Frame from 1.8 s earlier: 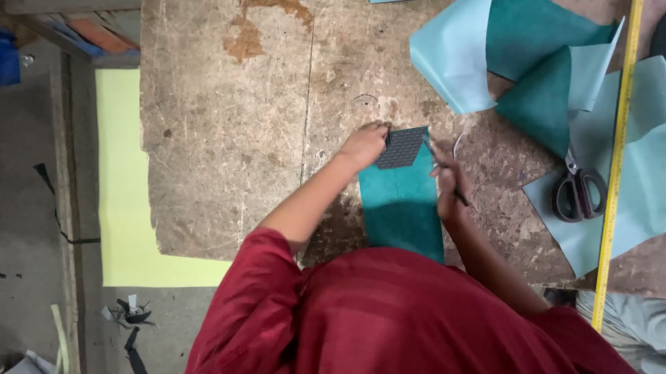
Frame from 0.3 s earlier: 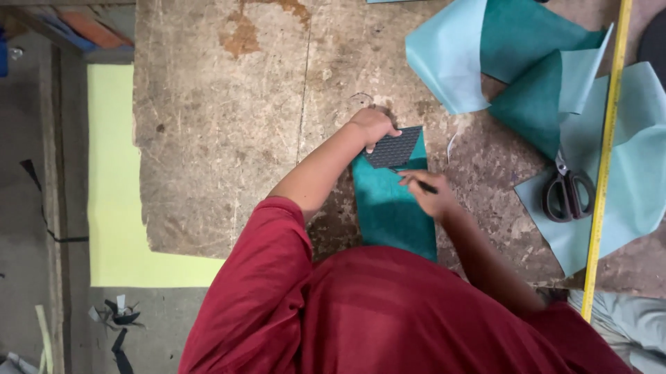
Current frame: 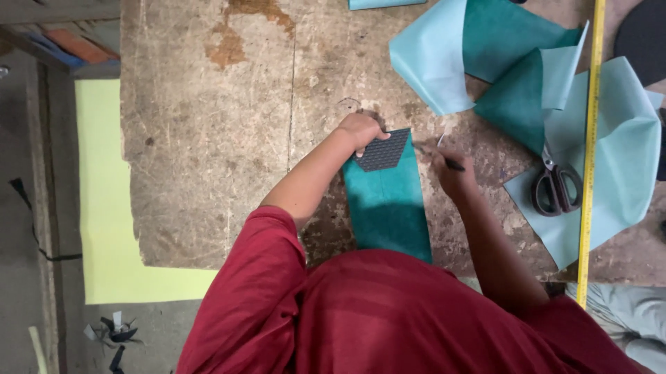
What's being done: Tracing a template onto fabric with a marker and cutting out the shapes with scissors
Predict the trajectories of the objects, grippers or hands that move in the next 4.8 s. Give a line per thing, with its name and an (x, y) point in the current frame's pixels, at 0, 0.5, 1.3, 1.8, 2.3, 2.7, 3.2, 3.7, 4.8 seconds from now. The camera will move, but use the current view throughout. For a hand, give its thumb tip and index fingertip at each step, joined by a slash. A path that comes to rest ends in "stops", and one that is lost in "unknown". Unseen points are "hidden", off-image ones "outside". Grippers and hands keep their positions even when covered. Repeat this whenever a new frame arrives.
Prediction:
black trapezoid template: (383, 151) (383, 149) (383, 183) (380, 159) (380, 158) (380, 156) (380, 156) (380, 156) (384, 153)
black marker pen: (443, 159) (425, 164) (432, 196) (425, 161) (426, 161) (425, 161) (425, 160) (425, 162) (435, 157)
left hand: (391, 142)/(373, 143) (393, 135)/(378, 132) (352, 204)/(353, 185) (347, 182)/(352, 178) (347, 182)/(353, 176) (346, 180)/(352, 175) (346, 179)/(351, 174) (352, 184)/(355, 175) (365, 169)/(377, 164)
right hand: (433, 155)/(428, 155) (415, 170)/(411, 164) (405, 209)/(415, 195) (404, 171)/(409, 163) (404, 169)/(410, 163) (404, 169)/(410, 163) (404, 169)/(409, 163) (403, 168)/(410, 162) (422, 159)/(426, 148)

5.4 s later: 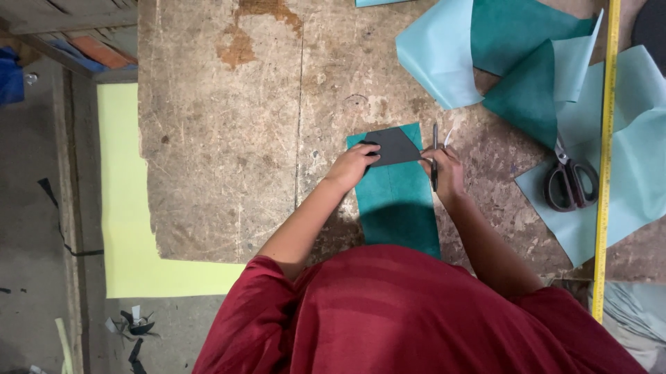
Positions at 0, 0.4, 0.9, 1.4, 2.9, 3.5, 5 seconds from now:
black trapezoid template: (391, 146) (390, 147) (375, 154) (368, 160) (397, 156) (397, 177) (390, 185)
black marker pen: (434, 157) (442, 151) (396, 126) (360, 133) (452, 184) (422, 195) (425, 187)
left hand: (370, 158)/(383, 160) (377, 170)/(392, 158) (401, 186)/(390, 159) (401, 186)/(393, 164) (392, 196)/(400, 176) (363, 211)/(370, 203) (370, 195)/(366, 178)
right hand: (420, 160)/(423, 155) (425, 151)/(426, 144) (371, 142)/(370, 144) (349, 149)/(364, 153) (453, 169)/(448, 165) (418, 199)/(417, 196) (406, 200)/(414, 180)

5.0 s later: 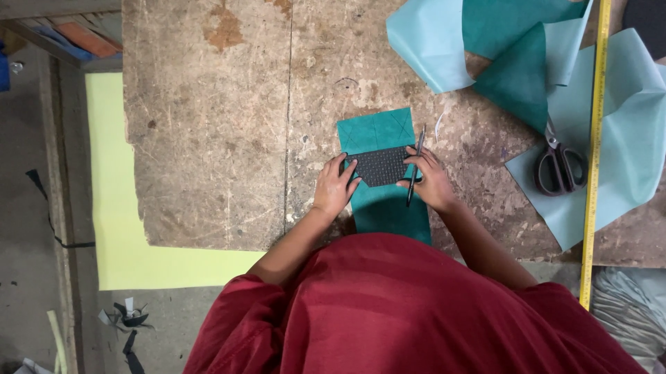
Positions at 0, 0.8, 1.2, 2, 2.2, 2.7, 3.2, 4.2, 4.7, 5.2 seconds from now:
black trapezoid template: (380, 166) (381, 165) (385, 162) (388, 161) (392, 161) (386, 169) (387, 170) (388, 169) (399, 189) (369, 192)
black marker pen: (415, 167) (416, 165) (416, 163) (379, 197) (370, 192) (403, 213) (418, 209) (442, 172) (449, 206) (388, 186)
left hand: (360, 177)/(356, 160) (362, 175)/(357, 161) (376, 170)/(382, 161) (367, 172)/(391, 161) (376, 176)/(387, 161) (369, 170)/(390, 163) (371, 170)/(392, 164) (370, 169)/(391, 162) (396, 200)/(395, 175) (352, 137)/(347, 120)
right hand: (396, 181)/(404, 160) (397, 182)/(405, 160) (396, 180)/(405, 157) (366, 193)/(356, 186) (356, 185)/(350, 180) (390, 207)/(378, 205) (404, 207)/(391, 199) (433, 163)/(424, 164) (440, 196)/(441, 187) (373, 211)/(379, 193)

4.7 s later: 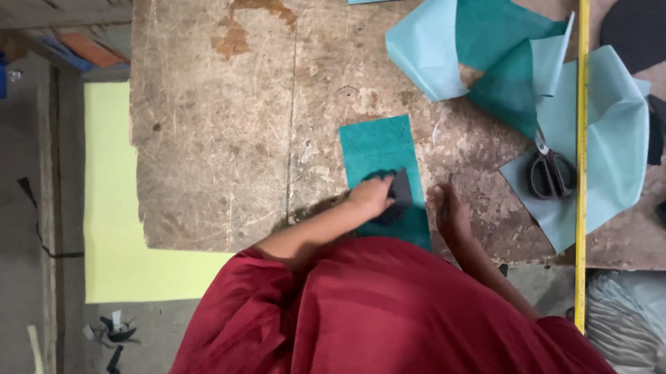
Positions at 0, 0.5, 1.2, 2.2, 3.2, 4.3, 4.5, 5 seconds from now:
black trapezoid template: (396, 191) (368, 194) (379, 159) (372, 144) stops
black marker pen: (445, 206) (386, 188) (415, 181) (416, 147) (415, 152) (415, 151) (416, 151) (421, 122)
teal fabric strip: (386, 184) (386, 184) (374, 167) stops
left hand: (394, 202)/(392, 178) (350, 142)/(346, 126) (338, 94)/(331, 93) (344, 169)/(348, 162) (343, 166)/(347, 161) (366, 160)/(369, 152) (372, 161)/(372, 153) (384, 172)/(383, 153)
right hand: (437, 197)/(437, 188) (371, 213)/(377, 194) (389, 201)/(407, 186) (402, 154)/(407, 151) (402, 155)/(406, 154) (404, 154)/(409, 152) (399, 156)/(407, 152) (407, 107)/(397, 120)

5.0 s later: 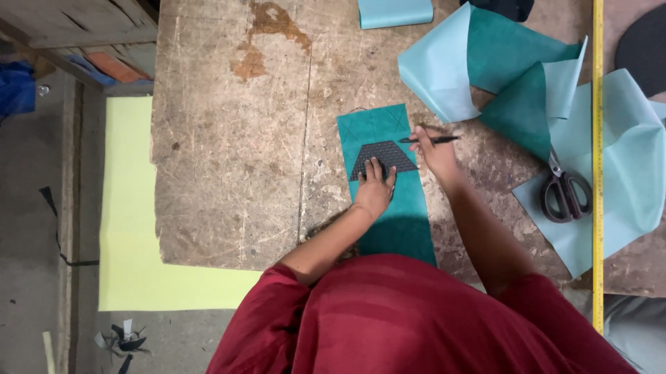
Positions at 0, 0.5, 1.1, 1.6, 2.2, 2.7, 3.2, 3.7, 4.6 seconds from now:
black trapezoid template: (383, 159) (383, 159) (387, 156) (383, 157) (396, 192) (410, 185) (384, 203) (382, 194) (381, 188)
black marker pen: (431, 140) (438, 156) (359, 148) (396, 134) (423, 213) (435, 208) (409, 211) (414, 194) (414, 188)
left hand: (393, 187)/(393, 169) (386, 187)/(393, 169) (383, 184)/(389, 175) (375, 168)/(379, 159) (360, 205)/(364, 191) (379, 219)/(383, 209) (359, 212)/(362, 202) (361, 204)/(360, 192) (360, 198)/(359, 187)
right hand: (417, 126)/(407, 138) (413, 148)/(424, 158) (347, 160)/(349, 164) (394, 136)/(387, 126) (410, 201)/(425, 200) (423, 212)/(432, 212) (406, 222)/(407, 210) (400, 209)/(409, 197) (400, 201)/(408, 191)

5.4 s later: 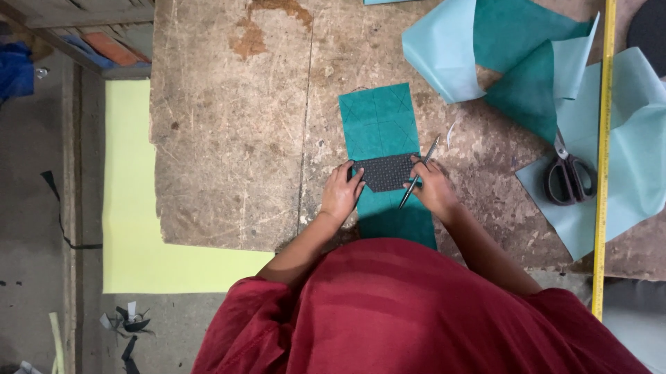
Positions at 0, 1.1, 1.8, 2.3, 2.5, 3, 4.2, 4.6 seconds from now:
black trapezoid template: (386, 172) (388, 171) (388, 170) (389, 166) (386, 168) (387, 170) (398, 185) (379, 187)
black marker pen: (419, 171) (421, 172) (406, 197) (371, 183) (388, 197) (416, 196) (419, 201) (423, 181)
left hand: (364, 181)/(363, 169) (369, 182)/(365, 171) (380, 161)/(368, 165) (372, 165)/(368, 167) (376, 163)/(370, 164) (380, 159)/(373, 160) (393, 225)/(397, 224) (356, 210)/(359, 187)
right hand: (406, 187)/(413, 176) (407, 185)/(415, 173) (389, 193)/(384, 183) (360, 180)/(355, 176) (377, 197)/(374, 194) (406, 199)/(400, 191) (403, 216)/(415, 194) (399, 202)/(410, 186)

